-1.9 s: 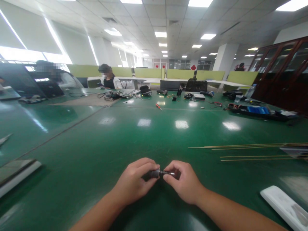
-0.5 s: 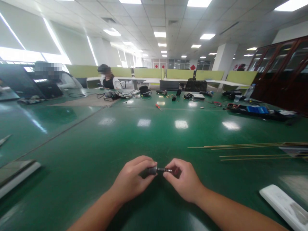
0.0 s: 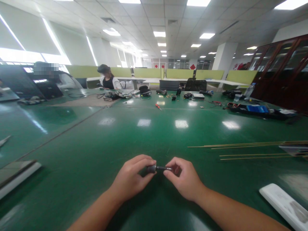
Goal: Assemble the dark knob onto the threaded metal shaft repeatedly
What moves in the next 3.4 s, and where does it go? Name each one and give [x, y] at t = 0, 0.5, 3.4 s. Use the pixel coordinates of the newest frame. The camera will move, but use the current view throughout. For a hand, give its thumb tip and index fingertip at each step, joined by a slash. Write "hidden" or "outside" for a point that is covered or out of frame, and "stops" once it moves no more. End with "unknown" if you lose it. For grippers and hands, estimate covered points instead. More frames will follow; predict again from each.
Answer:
dark knob with metal collar and stem: [152, 169] [150, 167] [25, 213]
left hand: [153, 170]/[157, 166] [151, 169]/[155, 164] [124, 191]/[120, 163]
right hand: [166, 173]/[166, 172] [166, 171]/[167, 170] [160, 180]/[165, 182]

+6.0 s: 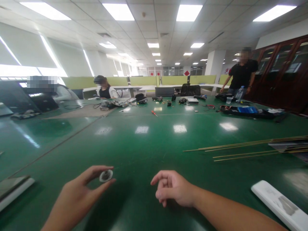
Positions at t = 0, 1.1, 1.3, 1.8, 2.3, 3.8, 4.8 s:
dark knob with metal collar and stem: [106, 175] [152, 177] [152, 178] [153, 180] [153, 180] [151, 177] [149, 175]
left hand: [119, 180]/[116, 169] [157, 182]/[159, 175] [157, 182]/[160, 176] [157, 183]/[161, 176] [156, 183]/[160, 176] [154, 180]/[158, 173] [152, 178]/[156, 170]
right hand: [154, 197]/[152, 185] [164, 183]/[160, 177] [164, 184]/[160, 180] [162, 183]/[161, 182] [162, 183]/[162, 183] [161, 182]/[162, 181] [162, 179]/[162, 179]

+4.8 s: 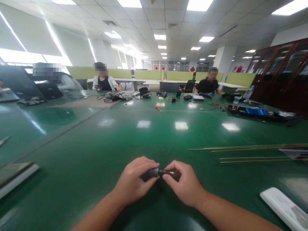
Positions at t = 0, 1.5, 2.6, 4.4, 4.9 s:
dark knob with metal collar and stem: [154, 172] [152, 170] [151, 168] [102, 164] [78, 181]
left hand: [156, 174]/[160, 167] [154, 172]/[158, 165] [153, 170]/[157, 163] [111, 168]/[109, 160] unknown
right hand: [166, 176]/[166, 176] [167, 174]/[166, 173] [168, 174]/[167, 173] [176, 161]/[180, 178] [172, 164]/[177, 180]

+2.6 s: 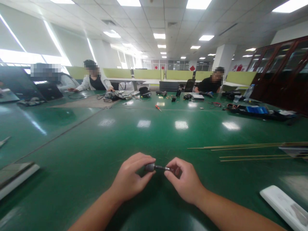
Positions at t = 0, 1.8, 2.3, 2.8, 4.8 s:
dark knob with metal collar and stem: [150, 167] [102, 164] [77, 181] [19, 223] hidden
small threaded metal shaft: [167, 169] hidden hidden [172, 178] hidden
left hand: [152, 169]/[156, 163] [111, 168]/[108, 160] unknown
right hand: [167, 173]/[167, 172] [175, 160]/[180, 177] [171, 163]/[177, 179] [169, 164]/[168, 182] [161, 174]/[159, 188]

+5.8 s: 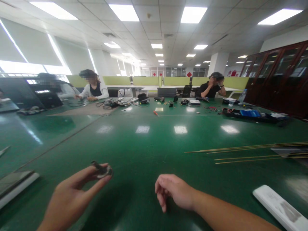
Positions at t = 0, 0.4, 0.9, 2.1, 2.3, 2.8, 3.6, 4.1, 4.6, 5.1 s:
dark knob with metal collar and stem: [103, 171] [151, 166] [154, 177] [154, 177] [154, 177] [153, 176] [152, 175] stops
left hand: [108, 178]/[106, 168] [151, 172]/[157, 159] [156, 182]/[161, 171] [156, 181]/[161, 172] [156, 181]/[161, 172] [155, 181]/[160, 171] [154, 180]/[159, 171] [154, 180]/[158, 171] [153, 179]/[158, 170] [152, 178]/[156, 169]
right hand: [158, 178]/[156, 192] [163, 176]/[164, 167] [164, 184]/[160, 177] [160, 181]/[160, 182] [160, 180]/[159, 181] [161, 180]/[160, 180] [162, 180]/[160, 178] [162, 180]/[161, 178] [162, 179]/[161, 177] [163, 178]/[162, 176]

